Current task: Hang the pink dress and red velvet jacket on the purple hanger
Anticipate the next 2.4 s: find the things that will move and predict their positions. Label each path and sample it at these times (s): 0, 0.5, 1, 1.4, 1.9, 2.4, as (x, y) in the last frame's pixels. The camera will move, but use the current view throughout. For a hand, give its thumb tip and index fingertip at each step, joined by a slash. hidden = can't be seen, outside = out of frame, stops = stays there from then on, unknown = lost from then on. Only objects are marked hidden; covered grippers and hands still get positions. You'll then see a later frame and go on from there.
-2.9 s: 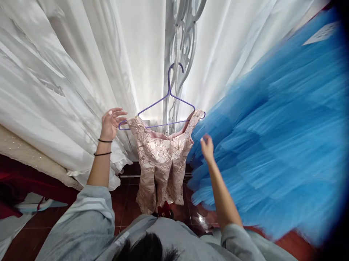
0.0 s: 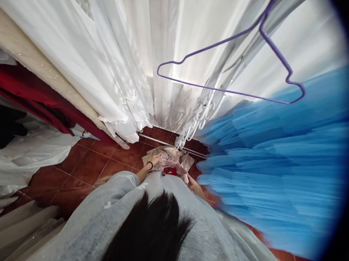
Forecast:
pink brocade dress: hidden (173, 140) (179, 129) (187, 127) (200, 126) (202, 129)
purple hanger: (254, 45) (254, 45) (254, 45) (257, 34) (260, 34) (249, 40)

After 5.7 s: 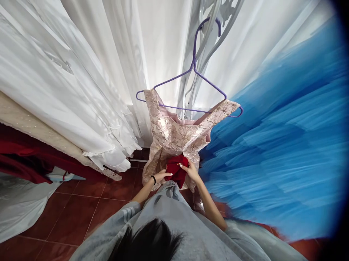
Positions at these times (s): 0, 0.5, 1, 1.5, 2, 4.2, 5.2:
pink brocade dress: (176, 139) (176, 139) (176, 139) (176, 139) (176, 139) (174, 147) (173, 149)
red velvet jacket: (177, 169) (195, 183) (197, 185) (190, 190) (207, 186) (141, 118) (147, 118)
left hand: (178, 173)/(179, 173) (177, 178)/(181, 165) (170, 162)/(170, 163) (173, 157)/(169, 160) (166, 189)/(168, 181) (142, 60)/(136, 69) unknown
right hand: (180, 165)/(181, 160) (210, 171)/(206, 165) (212, 168)/(214, 164) (197, 158)/(187, 149) (224, 156)/(209, 142) (219, 100)/(219, 110) (212, 104)/(215, 117)

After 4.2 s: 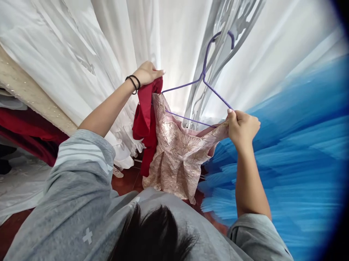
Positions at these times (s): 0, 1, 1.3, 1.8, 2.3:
pink brocade dress: (176, 154) (173, 156) (174, 161) (173, 158) (173, 154)
red velvet jacket: (146, 120) (152, 121) (154, 122) (153, 122) (147, 117)
right hand: (229, 112)/(228, 122) (220, 115)/(221, 129) (222, 114)/(221, 128) (221, 113)/(223, 127) (220, 117)/(224, 131)

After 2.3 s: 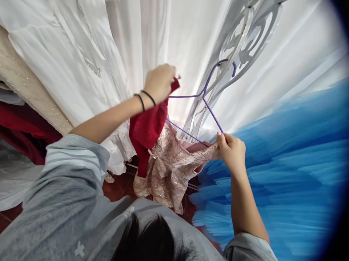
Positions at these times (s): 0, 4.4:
pink brocade dress: (172, 165) (181, 173)
red velvet jacket: (149, 125) (166, 130)
purple hanger: (201, 102) (209, 97)
left hand: (169, 84)/(172, 88) (179, 106)/(172, 108)
right hand: (219, 133)/(222, 146) (232, 112)/(228, 113)

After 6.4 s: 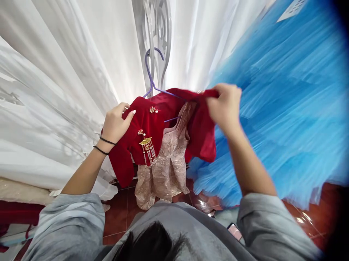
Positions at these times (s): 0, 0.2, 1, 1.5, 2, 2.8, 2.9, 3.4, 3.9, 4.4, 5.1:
red velvet jacket: (161, 127) (163, 135) (157, 131) (159, 137) (161, 130) (159, 128) (161, 136) (161, 132) (158, 135) (161, 138) (158, 136)
left hand: (132, 112)/(130, 109) (131, 114)/(130, 110) (163, 118)/(159, 111) (160, 116)/(154, 123) (157, 124)/(154, 119) (152, 123)/(150, 123) (152, 121)/(151, 122) (152, 119)/(151, 119) (148, 124)/(150, 121) (144, 104)/(144, 108) (144, 113)/(149, 109)

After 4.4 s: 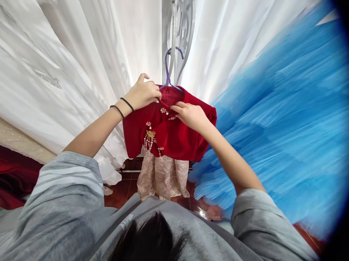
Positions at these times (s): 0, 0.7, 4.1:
red velvet jacket: (170, 127) (167, 124) (160, 196)
left hand: (159, 98)/(158, 102) (158, 107)/(162, 104) (130, 106)/(125, 98)
right hand: (179, 112)/(172, 109) (173, 115)/(170, 102) (219, 118)/(222, 111)

